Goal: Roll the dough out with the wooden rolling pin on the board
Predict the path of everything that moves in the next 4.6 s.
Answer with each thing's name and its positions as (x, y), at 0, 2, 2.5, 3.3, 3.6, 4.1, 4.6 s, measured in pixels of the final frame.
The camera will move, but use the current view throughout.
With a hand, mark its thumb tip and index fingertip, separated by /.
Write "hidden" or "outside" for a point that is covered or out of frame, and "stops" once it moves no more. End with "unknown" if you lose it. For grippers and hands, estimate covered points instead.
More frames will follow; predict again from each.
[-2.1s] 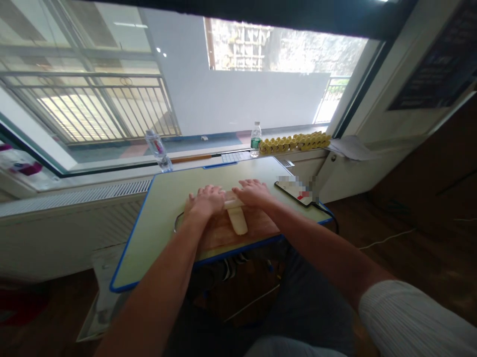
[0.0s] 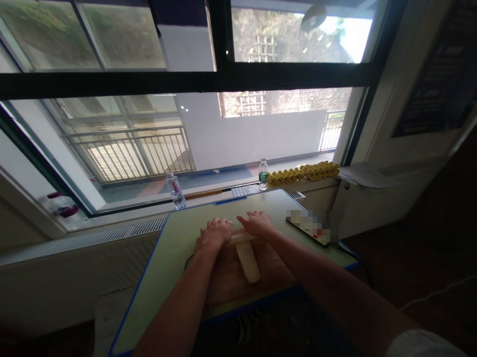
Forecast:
wooden rolling pin: (239, 238) (238, 237) (237, 237) (239, 239) (242, 250) (238, 242) (240, 264)
right hand: (238, 218)/(244, 217) (239, 224)/(243, 221) (241, 223)/(244, 221) (242, 228)/(244, 224) (247, 245)/(251, 232) (244, 236)/(246, 232) (256, 266)/(257, 249)

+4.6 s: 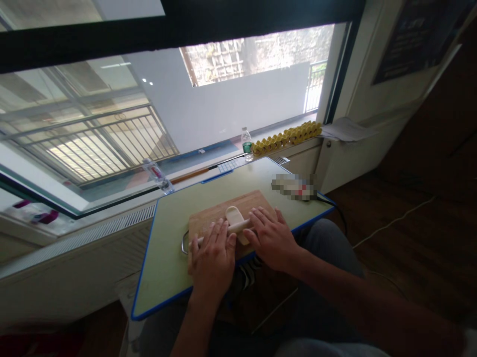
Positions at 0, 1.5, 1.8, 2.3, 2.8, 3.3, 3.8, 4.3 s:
wooden rolling pin: (231, 229) (229, 224) (231, 230) (234, 228) (228, 221) (229, 218) (233, 217) (240, 224)
left hand: (232, 237)/(228, 223) (218, 214)/(214, 208) (215, 219)/(212, 214) (220, 219)/(219, 215) (215, 214)/(215, 213) (215, 209)/(214, 211) (223, 209)/(219, 204) (229, 224)/(220, 216)
right hand: (245, 228)/(245, 214) (237, 204)/(240, 198) (247, 214)/(246, 203) (246, 203)/(245, 196) (242, 202)/(240, 198) (242, 200)/(241, 195) (247, 201)/(244, 196) (255, 214)/(254, 203)

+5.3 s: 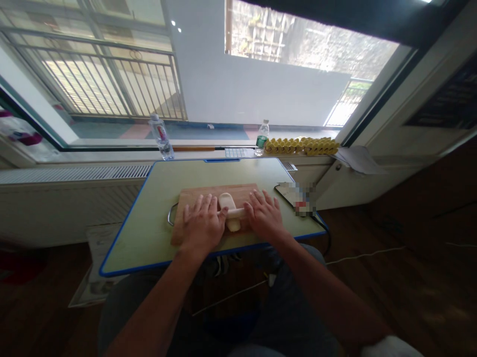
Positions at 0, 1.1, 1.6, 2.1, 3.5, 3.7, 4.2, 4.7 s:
wooden rolling pin: (232, 214) (227, 206) (222, 207) (225, 214) (224, 222) (226, 211) (225, 220) (224, 212)
left hand: (225, 208)/(218, 199) (217, 195)/(212, 205) (210, 195)/(209, 198) (215, 207)/(214, 198) (215, 228)/(209, 207) (217, 211)/(212, 197) (218, 235)/(218, 214) (217, 215)/(217, 205)
right hand: (245, 204)/(248, 195) (238, 210)/(237, 203) (235, 196)/(232, 189) (238, 206)/(241, 197) (239, 229)/(248, 207) (237, 210)/(245, 195) (236, 237)/(250, 213) (237, 214)/(246, 199)

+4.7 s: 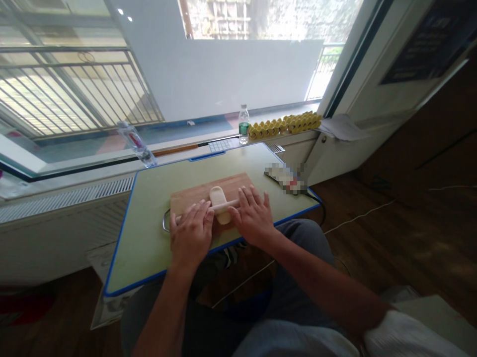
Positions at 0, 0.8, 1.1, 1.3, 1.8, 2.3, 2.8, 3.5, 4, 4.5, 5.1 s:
wooden rolling pin: (218, 207) (218, 215) (216, 208) (218, 202) (217, 202) (215, 212) (215, 195) (214, 190) (214, 195) (211, 187) (213, 205)
left hand: (211, 212)/(210, 202) (213, 229)/(208, 211) (210, 212)/(204, 199) (208, 199)/(205, 192) (208, 200)/(205, 191) (212, 222)/(206, 204) (208, 190)/(206, 184) (207, 182)/(204, 179) (206, 195)/(202, 186) (203, 179)/(204, 178) (210, 219)/(201, 202)
right hand: (231, 207)/(239, 190) (231, 228)/(239, 202) (226, 211)/(235, 189) (220, 203)/(231, 184) (223, 200)/(231, 184) (227, 223)/(235, 200) (220, 189)/(228, 177) (217, 182)/(222, 174) (219, 189)/(226, 176) (216, 176)/(220, 178) (227, 208)/(232, 189)

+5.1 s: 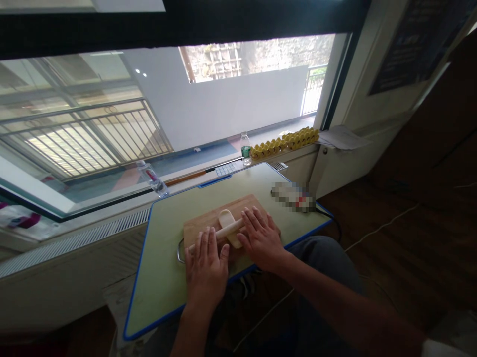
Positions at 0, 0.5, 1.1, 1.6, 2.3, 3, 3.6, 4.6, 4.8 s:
wooden rolling pin: (225, 231) (221, 214) (223, 225) (219, 211) (221, 209) (224, 223) (222, 210) stops
left hand: (223, 245)/(212, 228) (215, 208)/(213, 205) (221, 237)/(212, 220) (215, 205)/(213, 201) (215, 204)/(214, 199) (223, 235)/(215, 218) (217, 205)/(214, 202) stops
right hand: (238, 232)/(241, 212) (224, 206)/(225, 204) (234, 228)/(238, 208) (223, 200)/(227, 200) (222, 201)/(229, 195) (235, 229)/(237, 210) (224, 200)/(229, 202) (222, 199)/(226, 204) (223, 201)/(227, 206)

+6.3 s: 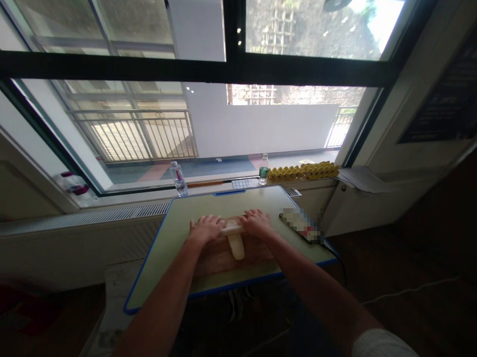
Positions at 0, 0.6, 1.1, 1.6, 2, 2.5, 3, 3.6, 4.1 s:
left hand: (222, 220)/(220, 217) (226, 237)/(219, 227) (225, 219)/(221, 215) (233, 240)/(223, 226) (243, 255)/(235, 230) (242, 247)/(233, 228) (225, 214)/(221, 216) (217, 215)/(217, 217) (224, 222)/(223, 216)
right hand: (241, 216)/(242, 213) (246, 229)/(249, 222) (242, 215)/(244, 209) (248, 236)/(247, 230) (247, 241)/(245, 232) (247, 236)/(245, 227) (241, 221)/(239, 222) (246, 218)/(245, 217) (245, 219)/(244, 220)

